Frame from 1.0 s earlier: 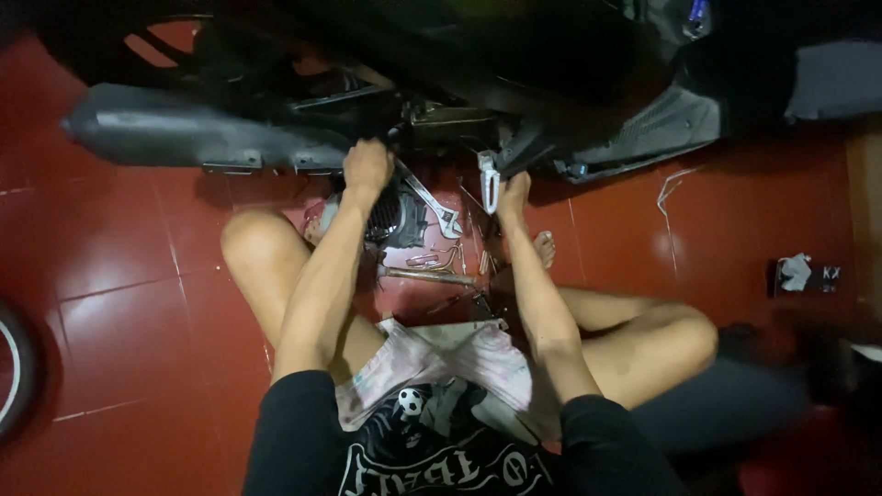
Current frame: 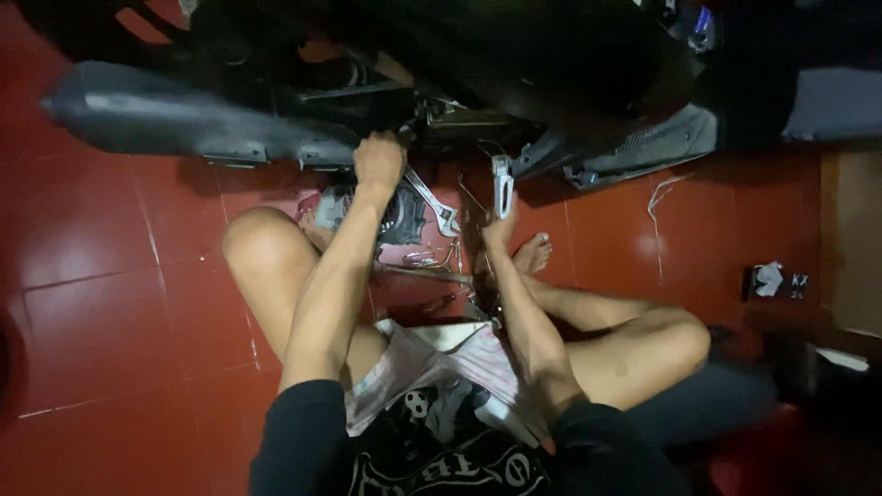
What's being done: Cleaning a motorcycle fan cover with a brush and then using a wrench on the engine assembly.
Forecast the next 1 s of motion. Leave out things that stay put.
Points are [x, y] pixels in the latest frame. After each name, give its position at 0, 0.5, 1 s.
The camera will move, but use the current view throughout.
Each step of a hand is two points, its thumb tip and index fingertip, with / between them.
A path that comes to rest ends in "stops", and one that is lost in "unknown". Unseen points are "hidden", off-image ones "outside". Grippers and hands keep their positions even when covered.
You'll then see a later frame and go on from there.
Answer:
yellow and black handled screwdriver: [485, 212] [506, 189] [502, 182]
left hand: [391, 143]/[388, 145] [385, 149]/[376, 146] [379, 141]/[363, 143]
right hand: [481, 208]/[492, 198] [498, 176]/[503, 170] [499, 177]/[500, 171]

